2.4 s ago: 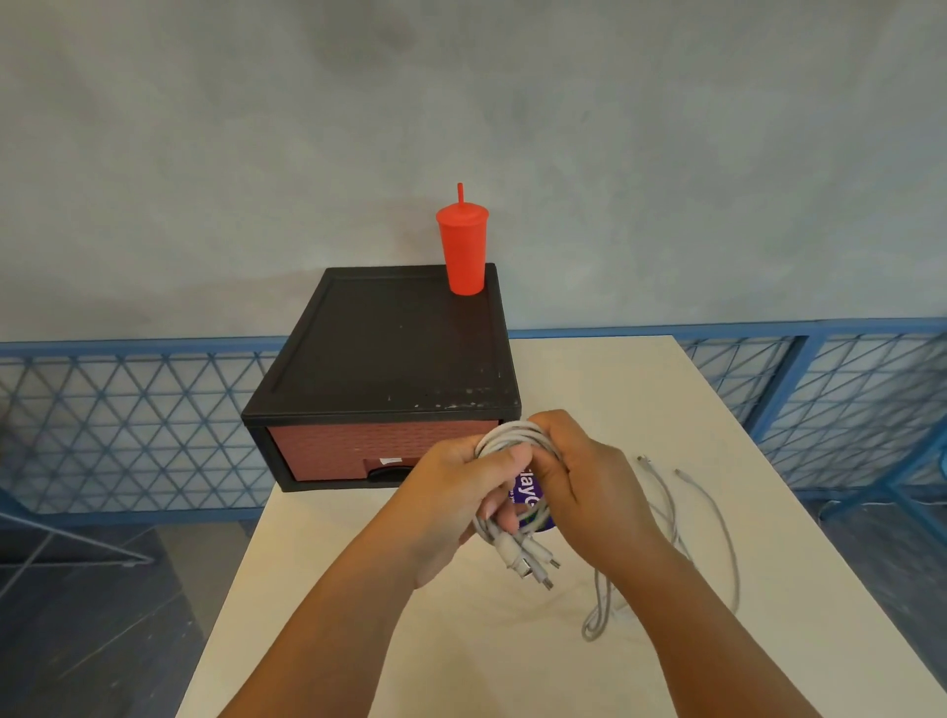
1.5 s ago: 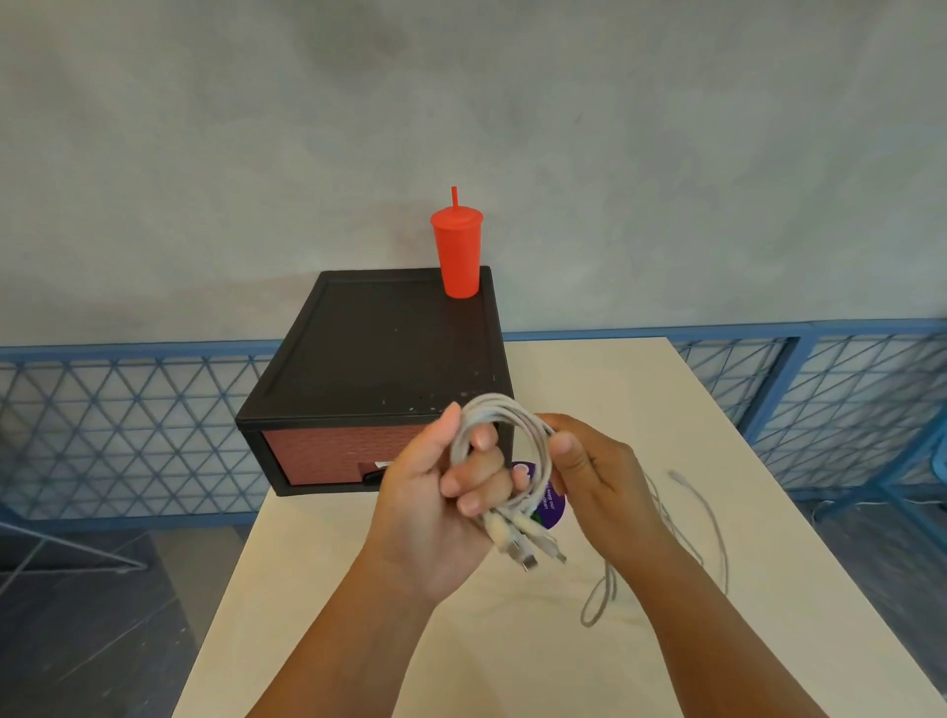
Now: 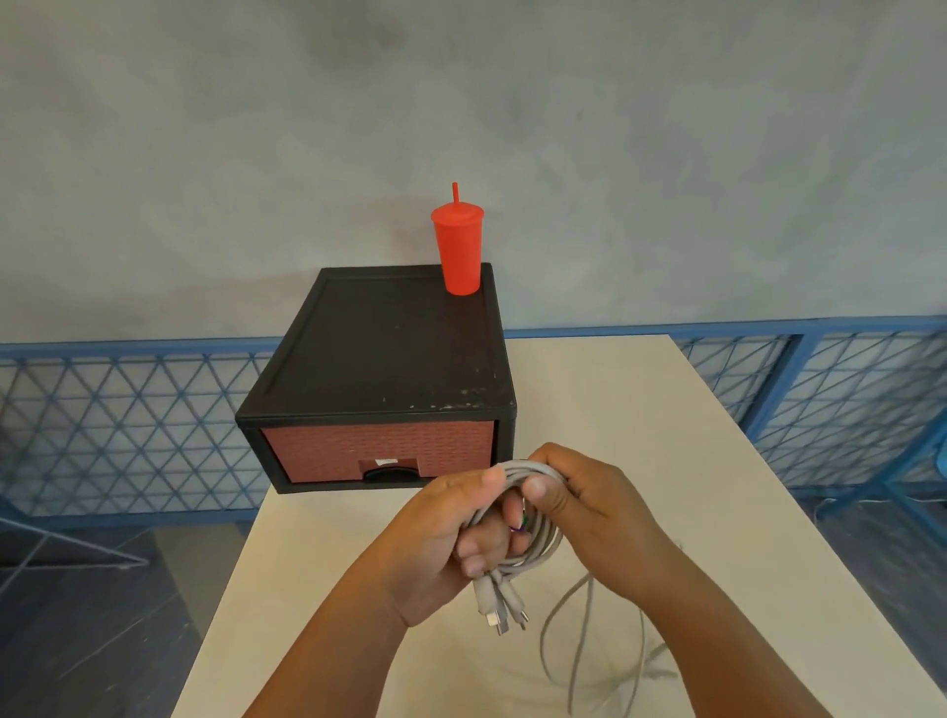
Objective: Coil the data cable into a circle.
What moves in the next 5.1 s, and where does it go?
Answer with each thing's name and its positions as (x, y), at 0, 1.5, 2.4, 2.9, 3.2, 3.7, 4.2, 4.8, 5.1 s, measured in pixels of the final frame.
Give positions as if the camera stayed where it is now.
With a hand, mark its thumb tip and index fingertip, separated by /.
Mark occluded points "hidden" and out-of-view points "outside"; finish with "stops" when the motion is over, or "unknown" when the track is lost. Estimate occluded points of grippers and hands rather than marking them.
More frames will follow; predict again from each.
white data cable: (521, 518) (415, 444) (511, 511) (497, 471) (460, 455) (461, 461) (518, 486) (523, 494) (529, 484)
left hand: (505, 468)/(523, 524) (415, 408)/(444, 417) (507, 479)/(508, 517) (459, 441)/(476, 477) (406, 418)/(432, 453) (375, 401)/(434, 456) (461, 419)/(484, 484) (471, 428)/(513, 466) (475, 416)/(522, 478)
right hand: (515, 470)/(511, 501) (458, 584)/(472, 599) (506, 493)/(494, 492) (554, 471)/(528, 452) (547, 499)/(541, 534) (569, 492)/(558, 510) (579, 458)/(565, 457) (527, 505)/(497, 480) (568, 509)/(512, 485)

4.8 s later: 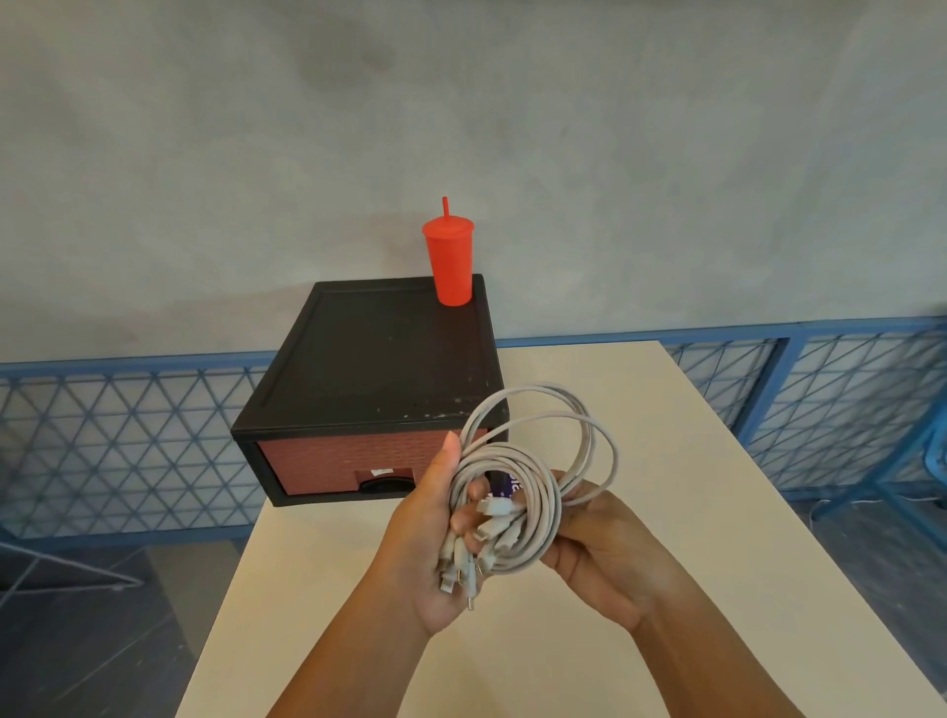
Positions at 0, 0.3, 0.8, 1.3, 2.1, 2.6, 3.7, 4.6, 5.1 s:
white data cable: (513, 496) (519, 485) (537, 494) (537, 498) (400, 486) (385, 479) (468, 497) (501, 518) (470, 492)
left hand: (462, 433)/(504, 469) (466, 421)/(513, 480) (517, 443)/(537, 484) (537, 490)/(530, 510) (367, 434)/(385, 482) (324, 419)/(364, 458) (474, 472)/(477, 492) (492, 517)/(478, 515) (431, 441)/(441, 477)
right hand: (518, 506)/(489, 484) (556, 508)/(503, 488) (513, 489)/(491, 469) (490, 506)/(467, 507) (497, 589)/(473, 600) (577, 503)/(565, 513) (518, 593)/(498, 509) (497, 499)/(505, 487) (557, 514)/(560, 518)

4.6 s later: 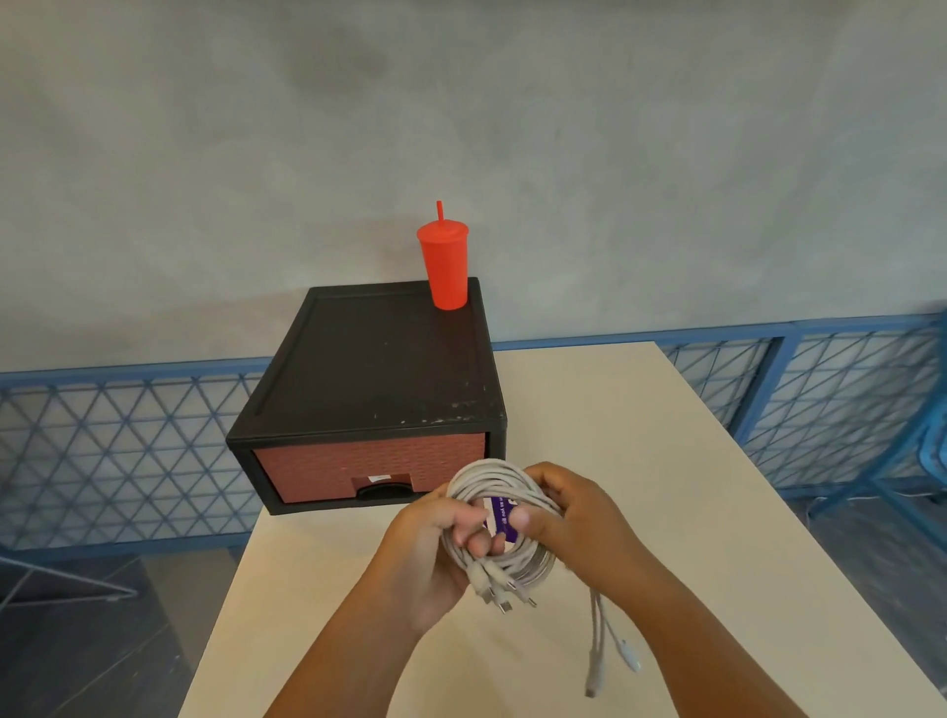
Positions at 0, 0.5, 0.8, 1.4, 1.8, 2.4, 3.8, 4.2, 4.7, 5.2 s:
white data cable: (500, 526) (469, 499) (488, 502) (513, 511) (516, 508) (533, 524) (495, 481) (499, 483) (491, 481) (469, 449)
left hand: (491, 525)/(477, 524) (428, 449)/(439, 486) (445, 450)/(462, 487) (475, 460)/(516, 467) (484, 460)/(518, 467) (501, 478)/(537, 483) (492, 470)/(501, 481) (483, 469)/(505, 465) (464, 442)/(476, 452) (437, 422)/(453, 432)
right hand: (496, 507)/(504, 494) (556, 520)/(559, 523) (561, 488)/(548, 503) (559, 489)/(537, 483) (570, 492)/(540, 483) (540, 527)/(505, 502) (483, 519)/(479, 484) (490, 527)/(475, 512) (544, 537)/(527, 526) (512, 591)/(498, 586)

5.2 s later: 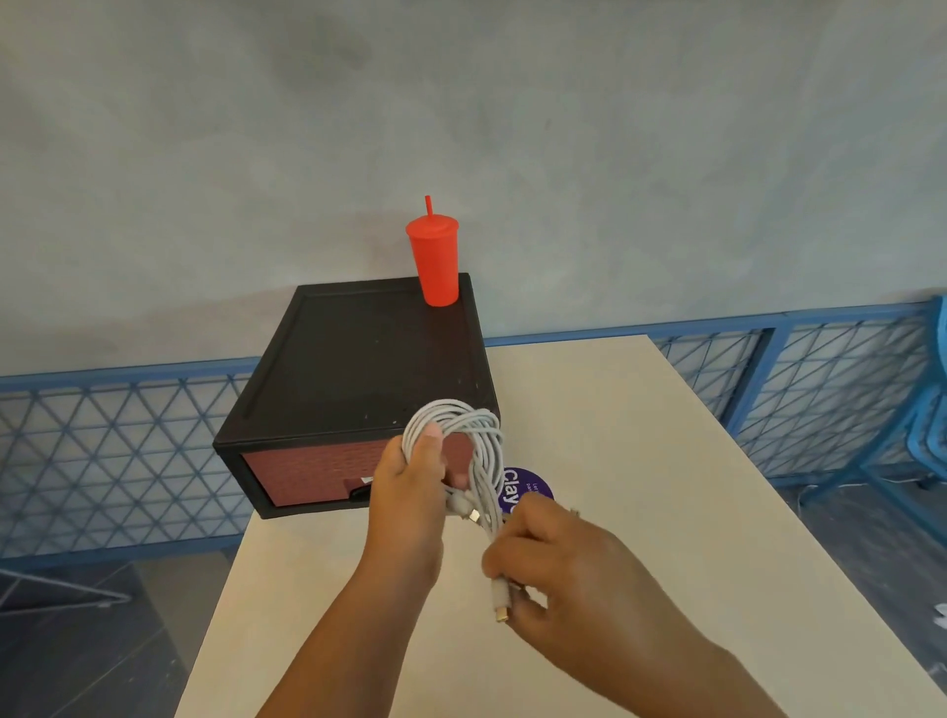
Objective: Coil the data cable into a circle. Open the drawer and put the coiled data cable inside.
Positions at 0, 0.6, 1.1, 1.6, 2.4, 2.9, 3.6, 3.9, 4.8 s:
white data cable: (462, 452) (453, 477) (451, 477) (442, 469) (489, 515) (539, 602) (551, 592) (568, 582) (572, 568)
left hand: (428, 424)/(445, 433) (423, 438)/(434, 442) (410, 443)/(431, 437) (451, 443)/(445, 428) (503, 568)/(524, 488) (496, 533)/(555, 577) (535, 551)/(544, 549) (560, 549)/(561, 538) (473, 543)/(470, 514)
right hand: (507, 597)/(493, 592) (538, 528)/(554, 540) (533, 565)/(512, 510) (460, 604)/(473, 537) (476, 567)/(478, 522) (538, 538)/(516, 514) (563, 583)/(564, 578) (582, 572)/(581, 574) (600, 532)/(606, 498)

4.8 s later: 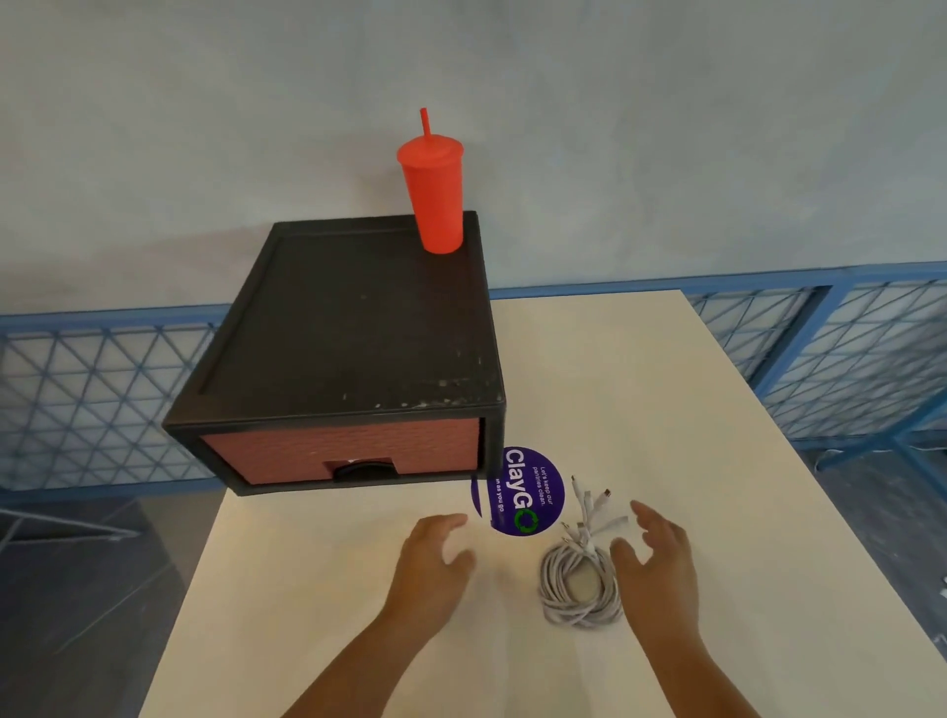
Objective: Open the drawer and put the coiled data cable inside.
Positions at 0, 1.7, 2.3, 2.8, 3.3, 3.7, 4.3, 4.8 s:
white data cable: (580, 574) (580, 574) (580, 574) (580, 574) (575, 558) (462, 526) (349, 507) (364, 461)
reddish-brown plastic drawer: (348, 450) (353, 558) (336, 586) stops
left hand: (469, 546)/(467, 510) (306, 413)/(303, 378) (349, 448)/(325, 388) (542, 568)/(545, 520) (477, 541)/(485, 509) (441, 505)/(448, 498) (327, 501)/(335, 494) (342, 445)/(343, 443)
right hand: (618, 543)/(628, 502) (346, 638)/(323, 662) outside (588, 603)/(620, 596) (596, 566)/(603, 569) (487, 506)/(490, 492) (457, 536)/(480, 470) (461, 540)/(476, 469)

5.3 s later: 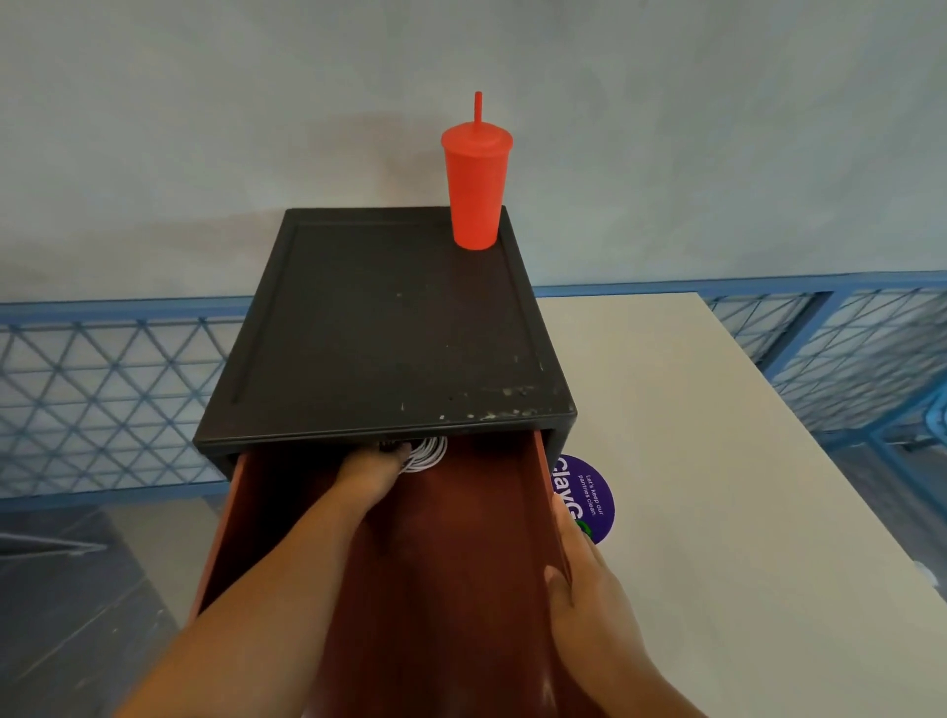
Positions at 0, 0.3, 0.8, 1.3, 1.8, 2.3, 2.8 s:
reddish-brown plastic drawer: (407, 592) (407, 592) (407, 592) (399, 653) (411, 548) (399, 475) (402, 465)
left hand: (408, 444)/(388, 430) (407, 513)/(379, 457) (410, 657)/(401, 585) outside (389, 575)/(359, 476) (388, 476)/(369, 414) (375, 472)/(359, 428)
right hand: (539, 562)/(551, 488) (539, 561)/(549, 487) (540, 560)/(554, 486) (539, 494)/(551, 433) (498, 487)/(526, 402) (527, 467)/(522, 403) (528, 469)/(521, 410)

